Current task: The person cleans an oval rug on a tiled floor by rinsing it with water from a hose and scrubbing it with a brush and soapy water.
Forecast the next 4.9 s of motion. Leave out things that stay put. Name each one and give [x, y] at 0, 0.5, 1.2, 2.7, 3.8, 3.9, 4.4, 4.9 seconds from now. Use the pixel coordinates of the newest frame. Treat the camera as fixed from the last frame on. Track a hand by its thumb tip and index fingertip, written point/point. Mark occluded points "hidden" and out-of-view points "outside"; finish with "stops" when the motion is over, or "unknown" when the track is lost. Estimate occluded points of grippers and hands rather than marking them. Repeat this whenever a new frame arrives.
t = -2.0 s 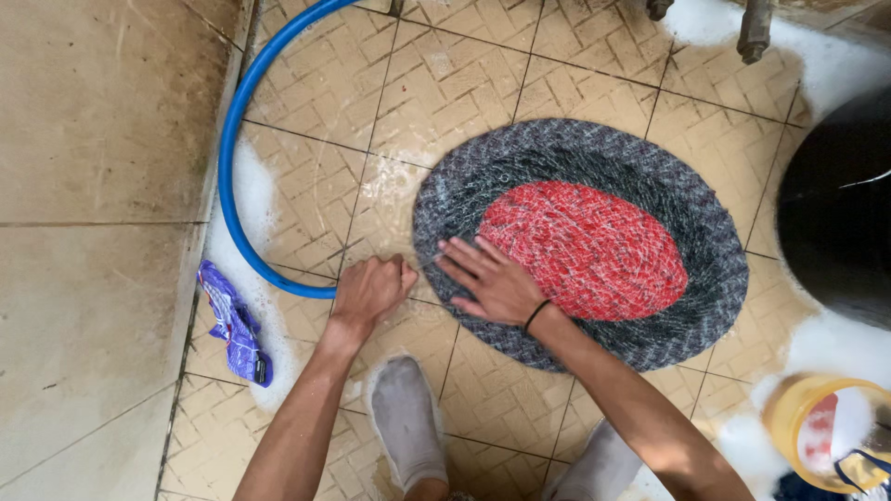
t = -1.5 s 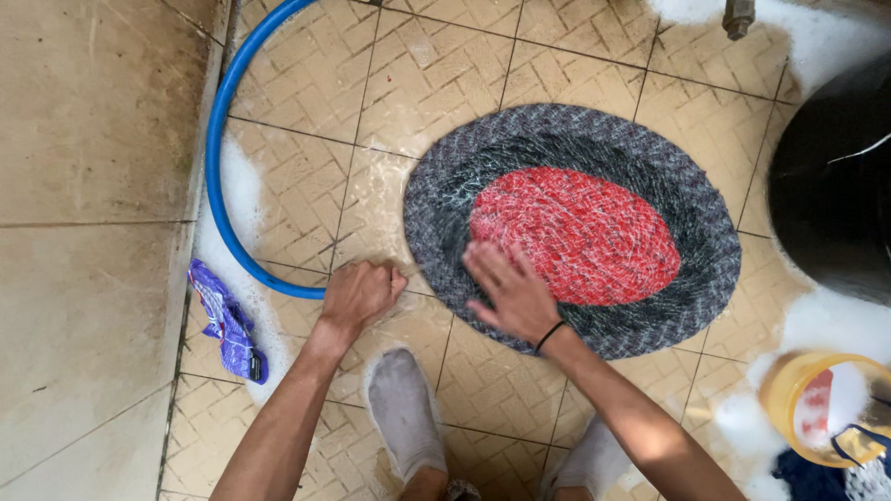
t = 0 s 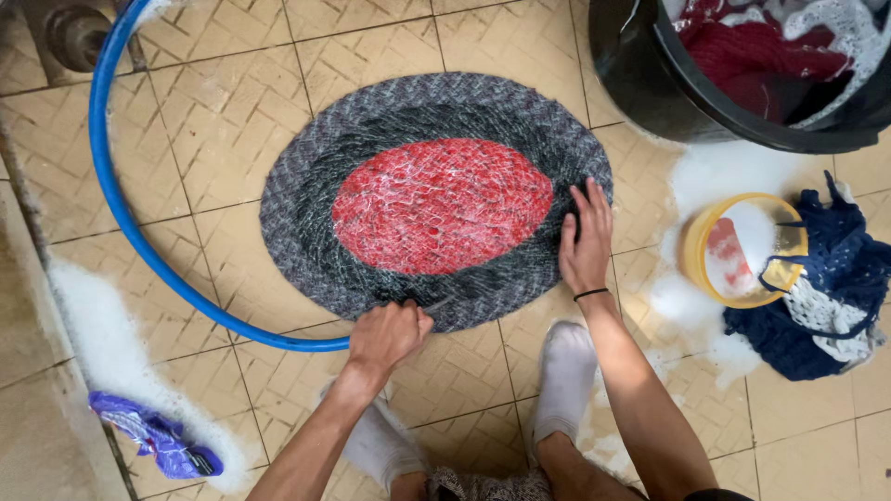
blue water hose: [117, 206] [136, 185] [130, 158] [131, 159] [139, 150] [136, 151] [122, 158] [112, 167]
left hand: [419, 311]/[406, 322] [457, 296]/[442, 308] [468, 275]/[454, 293] [461, 261]/[447, 279] [467, 267]/[453, 283] [459, 254]/[445, 269] [443, 236]/[432, 251] [421, 242]/[409, 258]
right hand: [571, 214]/[574, 186] [545, 227]/[571, 191] [511, 249]/[518, 208] [553, 204]/[574, 168] [576, 204]/[598, 170] [562, 200]/[589, 166] [467, 238]/[479, 182] [483, 257]/[489, 208]

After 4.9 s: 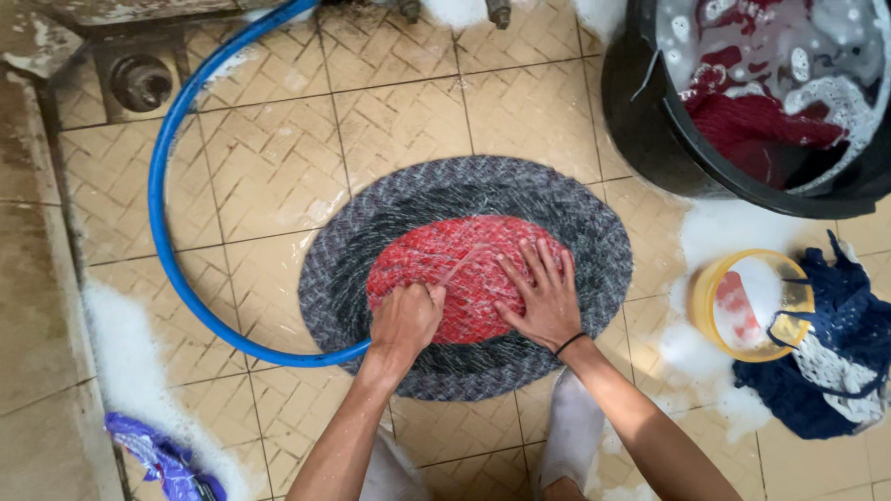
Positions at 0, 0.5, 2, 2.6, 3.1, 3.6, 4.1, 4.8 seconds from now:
blue water hose: [157, 216] [135, 221] [88, 261] [60, 286] [39, 309] [44, 323] [52, 333] [53, 333]
left hand: [438, 288]/[425, 302] [403, 281]/[393, 300] [333, 290]/[331, 304] [292, 304]/[292, 316] [279, 319]/[277, 335] [283, 350]/[282, 364] [282, 352]/[284, 359] [282, 337]/[278, 352]
right hand: [497, 302]/[503, 256] [452, 256]/[475, 205] [408, 250]/[406, 205] [426, 238]/[426, 195] [395, 281]/[405, 231] [343, 281]/[345, 220] [338, 277]/[329, 226] [411, 284]/[410, 240]

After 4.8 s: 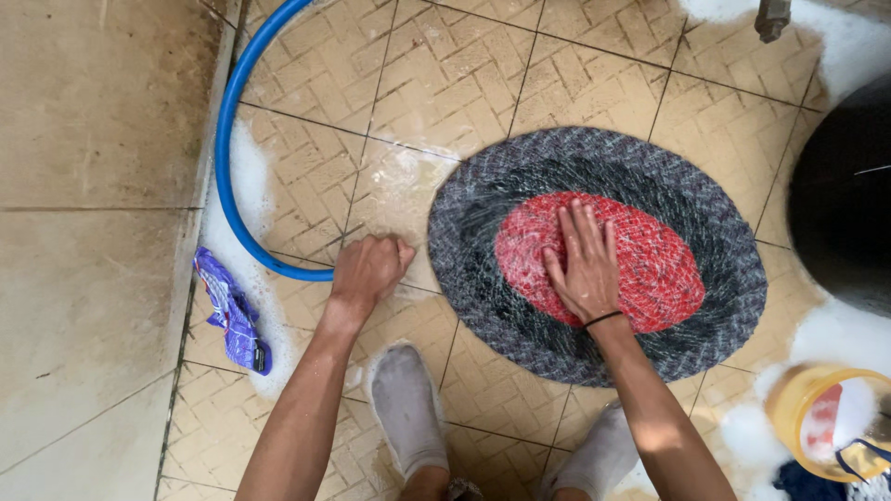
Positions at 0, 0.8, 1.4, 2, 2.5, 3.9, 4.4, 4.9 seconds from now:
blue water hose: [223, 146] [275, 126] [299, 106] [318, 97] [368, 91] [426, 93] [390, 126] [369, 142]
left hand: [407, 244]/[391, 255] [479, 248]/[462, 258] [503, 223]/[486, 241] [533, 243]/[511, 258] [582, 266]/[557, 276] [627, 347]/[600, 351] [574, 357]/[549, 360] [544, 350]/[521, 352]
right hand: [546, 249]/[564, 206] [595, 269]/[630, 228] [597, 271]/[632, 230] [599, 269]/[637, 228] [617, 264]/[647, 227] [795, 334]/[804, 305] [726, 309]/[737, 280] [661, 309]/[704, 279]

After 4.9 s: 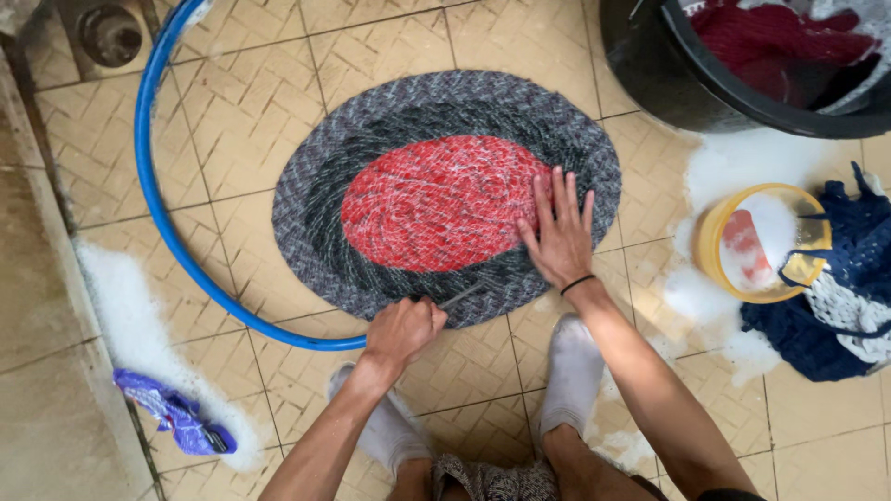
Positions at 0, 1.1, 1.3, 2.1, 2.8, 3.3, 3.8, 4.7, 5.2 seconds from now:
blue water hose: [154, 203] [94, 288] [97, 289] [47, 283] [76, 256] [93, 226] [99, 208] [106, 200] [79, 217]
left hand: [435, 307]/[422, 318] [335, 333]/[323, 343] [336, 332]/[327, 344] [268, 289]/[265, 304] [331, 265]/[328, 281] [377, 254]/[371, 269] [403, 248]/[396, 266] [412, 251]/[405, 264] [331, 227]/[334, 247]
right hand: [519, 219]/[539, 175] [442, 273]/[461, 221] [392, 308]/[407, 247] [392, 293]/[387, 244] [411, 249]/[413, 199] [440, 229]/[445, 181] [420, 253]/[427, 201] [481, 217]/[508, 172] [479, 223]/[503, 176]

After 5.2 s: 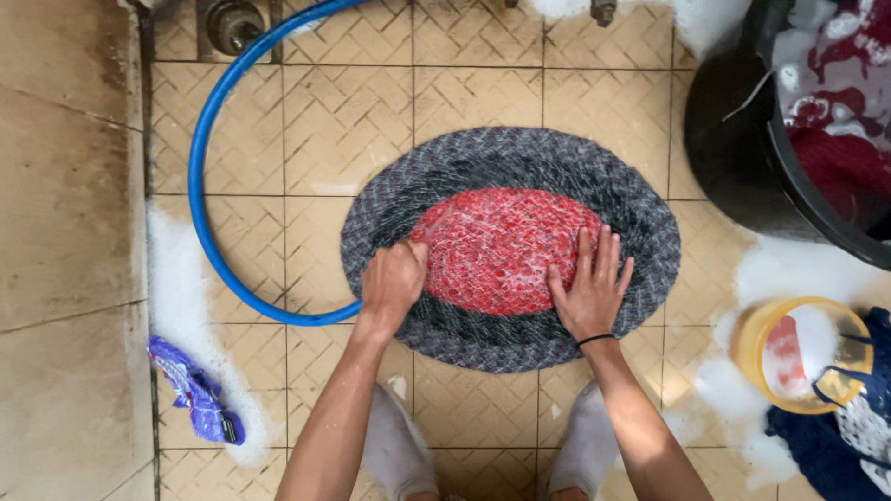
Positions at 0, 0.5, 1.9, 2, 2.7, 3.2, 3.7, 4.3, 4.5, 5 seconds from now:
blue water hose: [196, 181] [146, 189] [153, 171] stops
oval red and grey braided rug: [511, 249] [511, 249] [514, 246] [514, 237] [550, 299] [515, 231] [511, 223] [519, 227] [511, 228] [520, 229]
left hand: [416, 241]/[409, 259] [342, 249]/[340, 261] [441, 359]/[445, 300] [432, 344]/[436, 288] [430, 298]/[404, 292] [415, 177]/[400, 163] [492, 258]/[494, 214] [384, 278]/[347, 266] [387, 274]/[358, 271] [417, 300]/[397, 275]
right hand: [551, 267]/[586, 229] [550, 269]/[586, 227] [590, 305]/[599, 284] [602, 290]/[606, 273] [680, 258]/[664, 263] [616, 164]/[620, 154] [508, 250]/[504, 209] [661, 300]/[688, 279] [633, 285]/[642, 268] [602, 300]/[638, 257]

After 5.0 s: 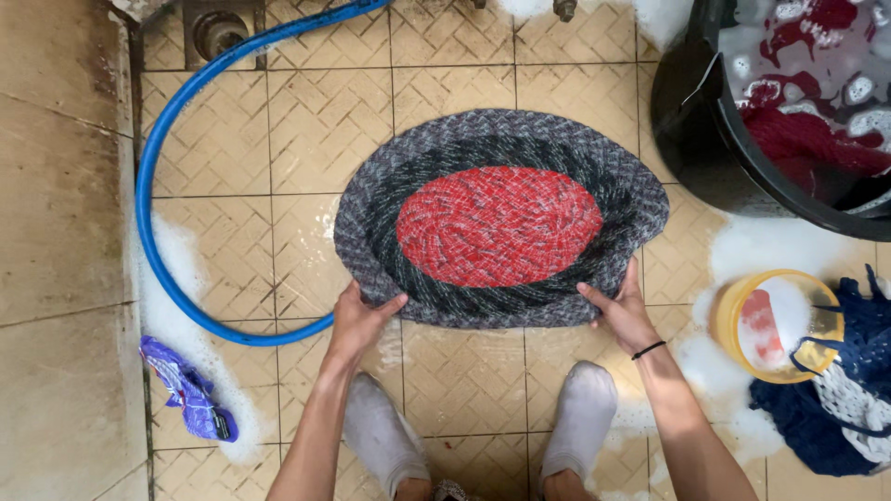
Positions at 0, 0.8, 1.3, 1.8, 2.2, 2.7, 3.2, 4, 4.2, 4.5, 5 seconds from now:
blue water hose: [145, 178] [145, 178] [145, 178] [145, 178] [137, 182] [167, 189] [206, 178] [241, 139] [239, 138] [243, 126] [264, 122]
left hand: [401, 294]/[382, 271] [424, 296]/[398, 266] [475, 277]/[471, 233] [366, 302]/[354, 279] [353, 306]/[341, 298] [420, 298]/[404, 309] [449, 309]/[432, 318] [495, 297]/[478, 307] [489, 290]/[472, 298] [506, 284]/[492, 288] [530, 280]/[512, 289]
right hand: [580, 287]/[612, 244] [603, 292]/[627, 254] [491, 276]/[495, 233] [494, 278]/[496, 236] [499, 273]/[497, 236] [512, 262]/[505, 232] [538, 263]/[551, 225] [550, 270]/[564, 227] [588, 235]/[625, 201] [555, 262]/[591, 223] [589, 248]/[645, 216]

